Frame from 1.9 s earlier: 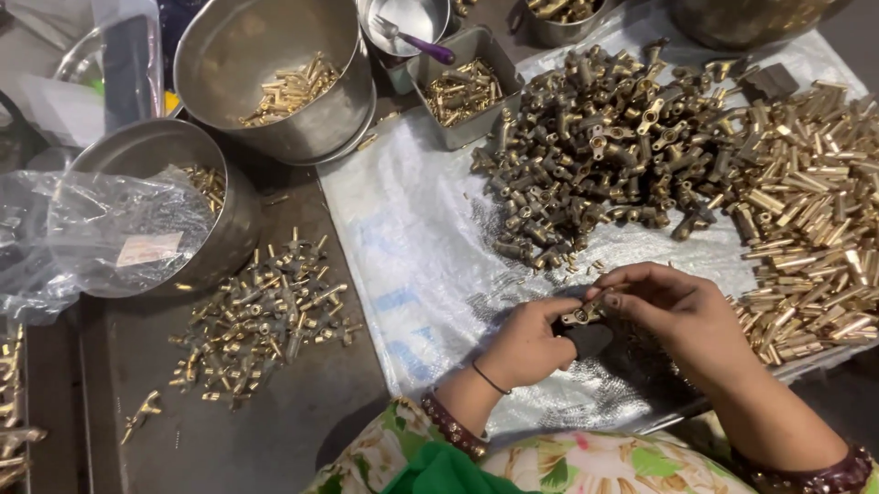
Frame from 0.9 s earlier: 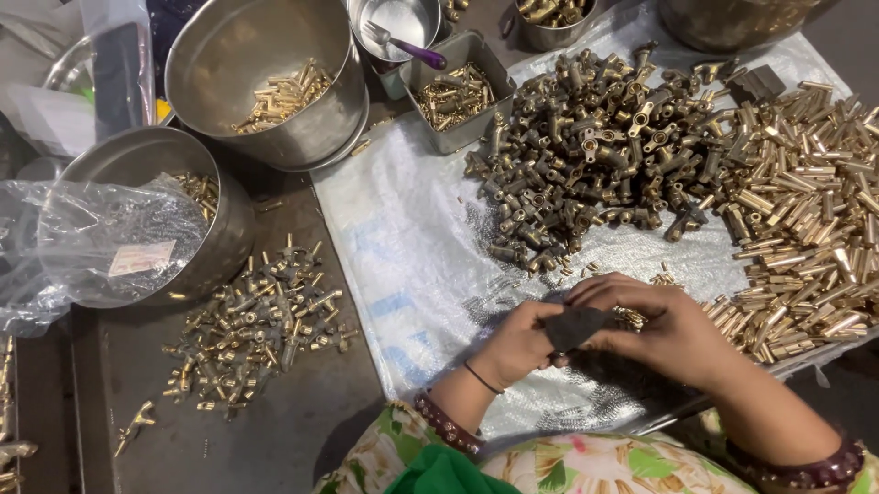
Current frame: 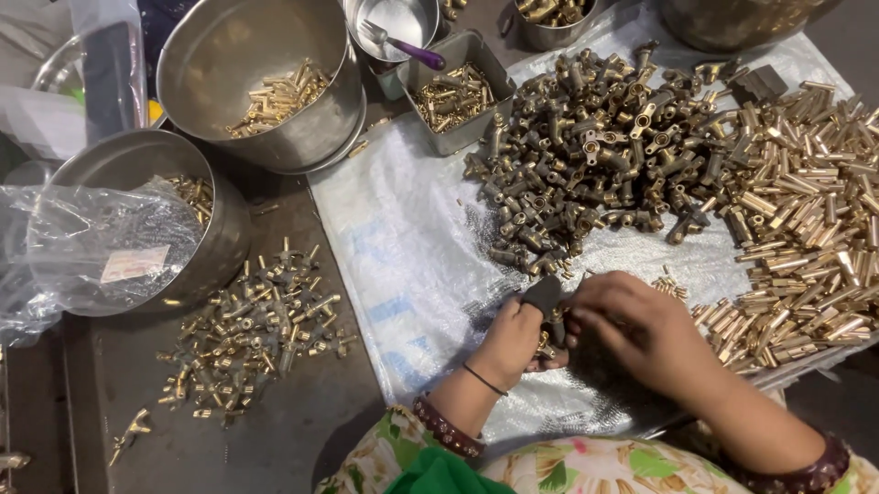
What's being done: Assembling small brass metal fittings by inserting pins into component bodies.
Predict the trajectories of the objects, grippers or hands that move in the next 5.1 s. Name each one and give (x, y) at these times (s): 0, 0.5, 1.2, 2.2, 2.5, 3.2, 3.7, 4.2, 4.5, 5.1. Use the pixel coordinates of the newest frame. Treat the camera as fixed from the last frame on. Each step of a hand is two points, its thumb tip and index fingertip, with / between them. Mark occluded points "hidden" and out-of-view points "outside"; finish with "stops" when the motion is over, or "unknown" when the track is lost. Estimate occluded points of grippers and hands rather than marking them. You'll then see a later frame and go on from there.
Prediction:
dark brass fitting body: (551, 335) (554, 346) (548, 359) (526, 352) hidden hidden hidden hidden hidden hidden
dark brass fitting body: hidden hidden (680, 235) hidden hidden hidden (606, 321) (589, 321) (576, 321) (589, 323)
left hand: (547, 282)/(568, 323) (553, 305)/(561, 326) (577, 315)/(592, 339) (533, 319)/(559, 298) (310, 288)/(308, 272) (512, 278)/(523, 244) (601, 351)/(600, 312) (603, 349)/(610, 309) (584, 346)/(597, 324) (589, 352)/(599, 327)
right hand: (588, 318)/(583, 301) (584, 340)/(590, 326) (697, 239)/(700, 221) (621, 310)/(618, 289) (618, 307)/(615, 288) (635, 297)/(631, 274) (638, 334)/(635, 317) (676, 299)/(672, 279) (742, 229)/(753, 202) (624, 315)/(612, 300)

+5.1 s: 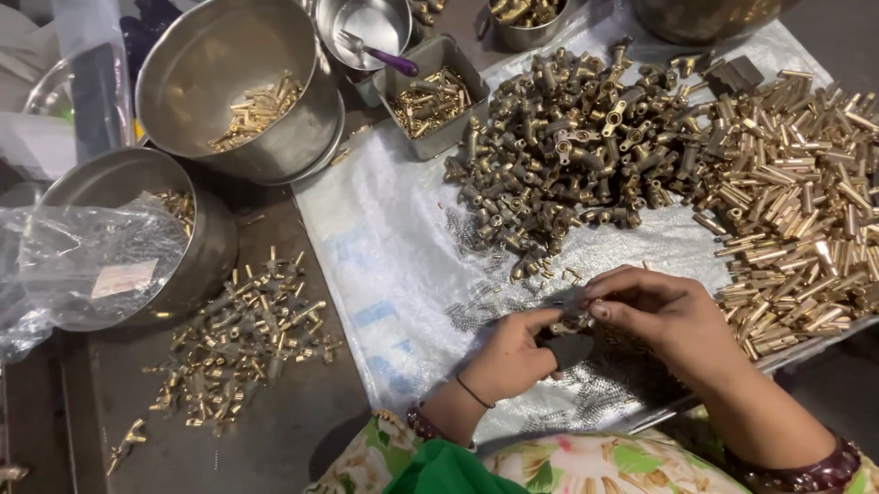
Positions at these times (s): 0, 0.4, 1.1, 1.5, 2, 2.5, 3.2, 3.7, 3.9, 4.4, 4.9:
dark brass fitting body: (571, 322) (564, 331) (554, 345) (547, 343) (534, 345) (525, 353) hidden hidden hidden hidden hidden
dark brass fitting body: hidden hidden hidden hidden hidden (605, 218) (557, 289) (556, 319) (548, 321) (548, 318) (562, 320)
left hand: (571, 352)/(581, 327) (567, 361)/(583, 338) (555, 320)/(573, 343) (549, 316)/(567, 346) (539, 295)/(553, 323) (546, 319)/(539, 352) (523, 298)/(540, 285) (567, 340)/(571, 315) (563, 345)/(570, 322) (559, 343)/(576, 321) (575, 345)/(572, 316)
right hand: (600, 315)/(589, 300) (580, 326)/(595, 313) (618, 296)/(612, 283) (621, 291)/(614, 272) (568, 335)/(570, 319) (607, 235)/(609, 212) (573, 325)/(562, 298) (587, 324)/(579, 307) (592, 343)/(568, 326) (731, 199)/(745, 191) (589, 293)/(576, 283)

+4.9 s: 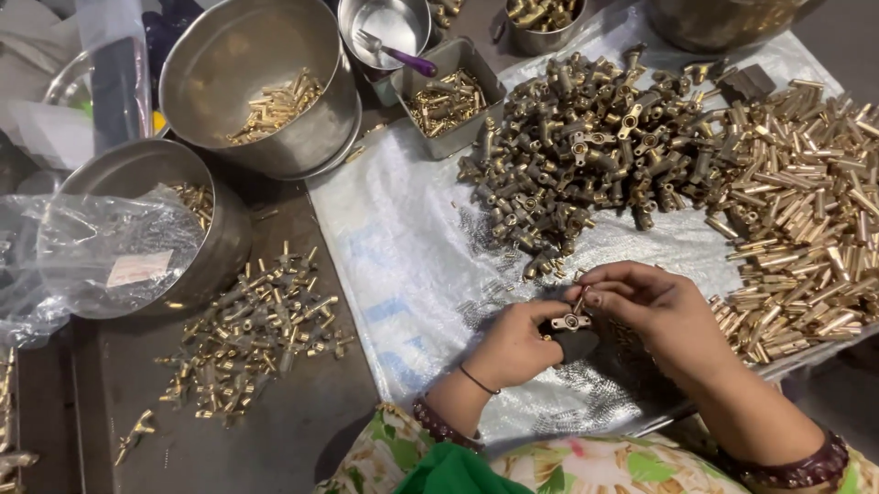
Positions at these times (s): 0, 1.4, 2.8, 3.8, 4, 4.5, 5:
dark brass fitting body: (570, 321) (545, 334) (532, 350) hidden hidden hidden hidden
dark brass fitting body: hidden hidden (596, 266) (565, 312) (553, 309) (560, 348) (558, 316)
left hand: (583, 345)/(580, 317) (557, 305)/(573, 324) (553, 311)/(579, 302) (570, 334)/(576, 303) (563, 328)/(569, 298) (573, 370)/(583, 345) (566, 335)/(575, 311)
right hand: (598, 294)/(586, 284) (602, 296)/(586, 276) (620, 263)/(613, 249) (585, 312)/(579, 289) (585, 310)/(583, 298) (712, 234)/(728, 216) (584, 301)/(578, 292)

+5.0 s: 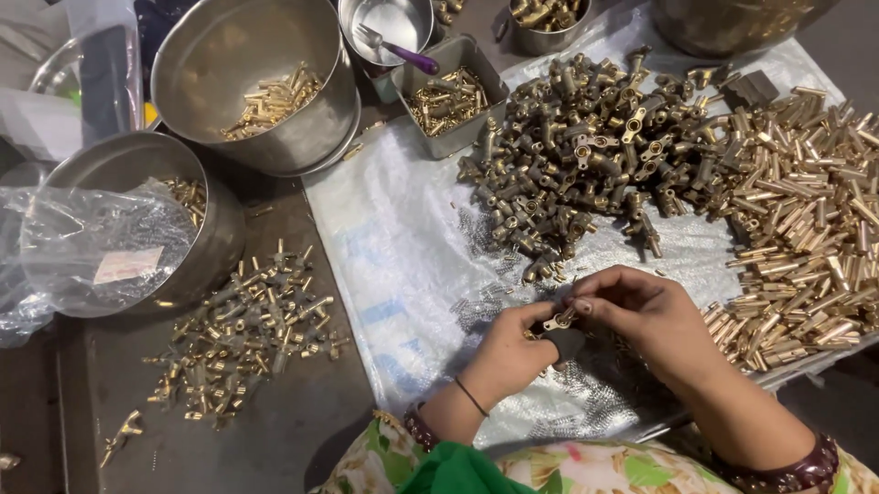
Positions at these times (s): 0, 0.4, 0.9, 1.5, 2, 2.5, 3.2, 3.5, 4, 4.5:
pile of assembled brass fittings: (244, 335) (244, 335) (244, 335) (244, 335) (244, 335) (244, 335) (244, 335) (244, 335) (244, 335) (228, 350)
dark brass fitting body: (559, 320) (555, 331) (558, 331) (544, 349) (530, 326) (531, 332) hidden hidden hidden hidden
left hand: (567, 339)/(576, 315) (563, 353)/(576, 333) (577, 353)/(583, 335) (559, 315)/(580, 328) (521, 276)/(551, 322) (526, 293)/(547, 307) (395, 299)/(407, 268) (320, 297)/(315, 268) (516, 358)/(536, 313) (330, 321)/(310, 277)
right hand: (587, 305)/(580, 296) (577, 324)/(581, 311) (583, 327)/(577, 318) (604, 289)/(584, 268) (576, 287)/(587, 282) (562, 322)/(563, 300) (649, 260)/(661, 236) (657, 260)/(667, 226) (632, 272)/(634, 249) (641, 254)/(643, 209)

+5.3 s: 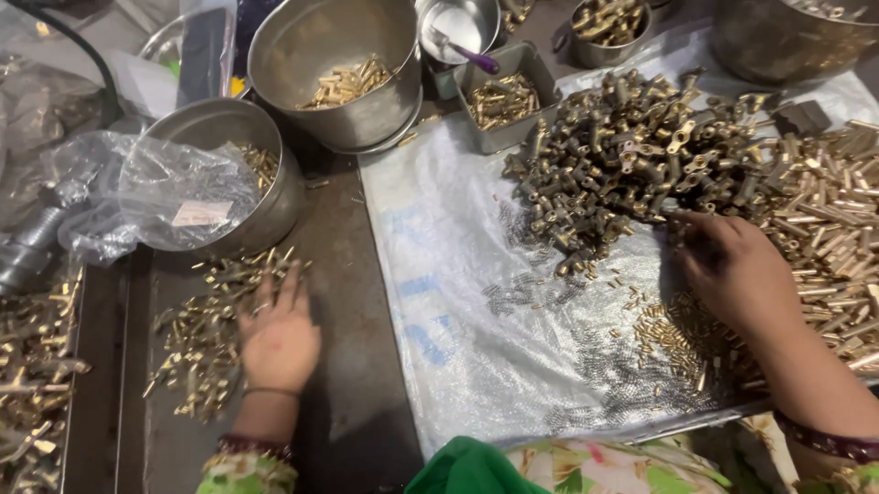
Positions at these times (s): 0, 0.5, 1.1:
left hand: (308, 322)/(298, 276) (355, 341)/(364, 294) (545, 356)/(565, 343)
right hand: (682, 256)/(690, 218) (684, 231)/(683, 213) (670, 297)/(679, 281)

